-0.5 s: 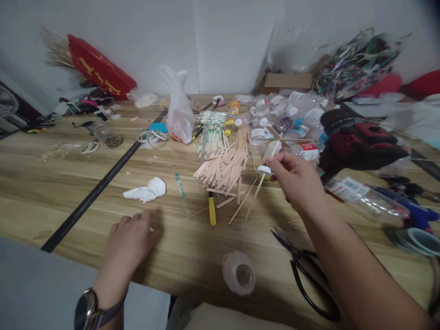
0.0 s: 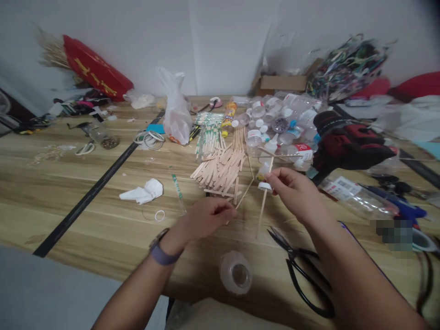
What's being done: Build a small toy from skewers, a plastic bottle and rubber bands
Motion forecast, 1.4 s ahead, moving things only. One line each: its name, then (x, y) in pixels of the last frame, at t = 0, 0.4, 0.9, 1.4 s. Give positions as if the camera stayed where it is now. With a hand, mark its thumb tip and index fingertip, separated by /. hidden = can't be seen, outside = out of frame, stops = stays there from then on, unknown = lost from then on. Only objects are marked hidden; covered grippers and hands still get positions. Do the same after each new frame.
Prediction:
skewer rotor with white bottle cap: (265, 187) (268, 194) (258, 204) (265, 203)
small white plastic ring: (159, 215) (159, 215) (209, 254) (212, 257)
thin string: (230, 218) (247, 221) (193, 195) (243, 190)
left hand: (234, 210)/(234, 214) (250, 215)/(248, 208) (145, 180)/(145, 195) (225, 192)/(224, 201)
right hand: (264, 174)/(268, 185) (266, 181)/(270, 193) (251, 195)/(255, 196) (259, 191)/(258, 192)

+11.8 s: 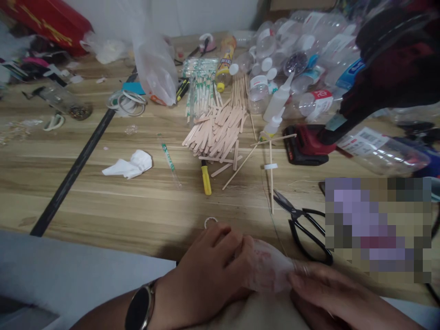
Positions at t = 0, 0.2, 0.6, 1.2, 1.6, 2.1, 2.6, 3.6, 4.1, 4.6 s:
clear plastic bottle with pink label: (265, 267) (265, 266) (267, 266) (267, 268) (267, 268) (268, 268) (269, 271) (269, 274) (264, 265) (262, 248)
thin string: (278, 235) (277, 234) (277, 233) (278, 235) (278, 235) (284, 243) (291, 252) hidden hidden (281, 232)
left hand: (264, 283)/(253, 244) (251, 265)/(253, 245) (250, 264)/(255, 246) (250, 266)/(254, 249) (250, 266)/(255, 247) (248, 265)/(254, 249) (249, 270)/(255, 252) (248, 265)/(254, 258) (253, 264)/(254, 244) (248, 250)/(260, 253)
right hand: (276, 272)/(281, 309) (280, 264)/(313, 325) (284, 263)/outside (284, 266)/outside (280, 272)/(289, 308) unknown

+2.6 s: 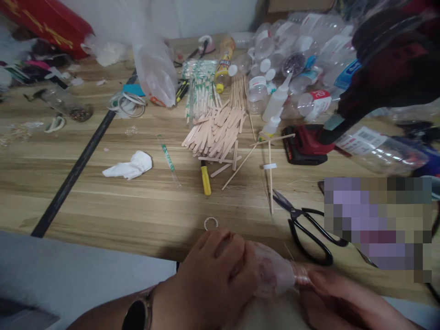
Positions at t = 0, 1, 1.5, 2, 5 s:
clear plastic bottle with pink label: (268, 270) (268, 273) (263, 264) (261, 247) (374, 200)
black scissors: (302, 224) (302, 224) (302, 224) (302, 224) (301, 169)
thin string: (289, 251) hidden hidden (280, 231) hidden
left hand: (248, 269)/(254, 251) (247, 264)/(253, 257) (252, 263)/(253, 244) (247, 250)/(259, 252) (303, 152)/(309, 165)

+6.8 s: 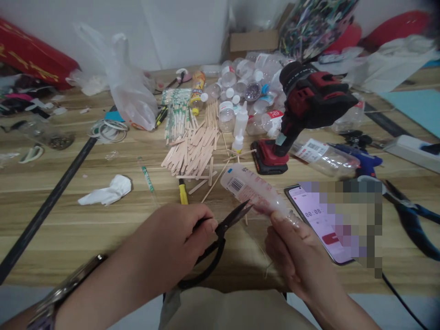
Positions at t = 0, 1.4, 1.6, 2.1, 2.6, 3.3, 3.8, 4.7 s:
clear plastic bottle with pink label: (254, 192) (235, 197) (233, 198) (235, 199) (239, 195) (248, 191) (251, 187) (243, 193)
black scissors: (214, 238) (206, 241) (208, 241) (192, 252) (202, 246) (208, 242) (214, 240) (207, 244)
thin string: (267, 269) (248, 236) (246, 236) (246, 242) (247, 242) (250, 249) (250, 248) (254, 259)
left hand: (215, 220)/(204, 246) (206, 222)/(201, 241) (206, 223)/(202, 241) (197, 227)/(179, 254) (206, 218)/(193, 244) (212, 215)/(202, 235) (214, 214)/(204, 235) (211, 219)/(200, 240)
right hand: (270, 209)/(257, 218) (259, 215)/(260, 231) (257, 214)/(266, 239) (250, 210)/(246, 220) (254, 209)/(256, 227) (256, 206)/(255, 225) (259, 205)/(251, 216) (265, 207)/(274, 229)

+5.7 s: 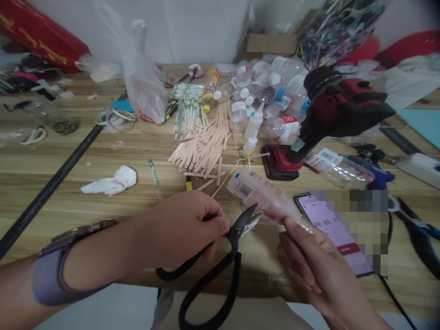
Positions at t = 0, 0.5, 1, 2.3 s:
clear plastic bottle with pink label: (261, 197) (259, 200) (256, 207) (252, 213)
black scissors: (223, 252) (222, 249) (217, 250) (210, 236)
left hand: (226, 222)/(212, 251) (224, 224)/(209, 248) (223, 228)/(209, 249) (211, 225)/(201, 234)
right hand: (282, 216)/(279, 236) (277, 215)/(286, 241) (287, 221)/(307, 256) (282, 226)/(283, 252)

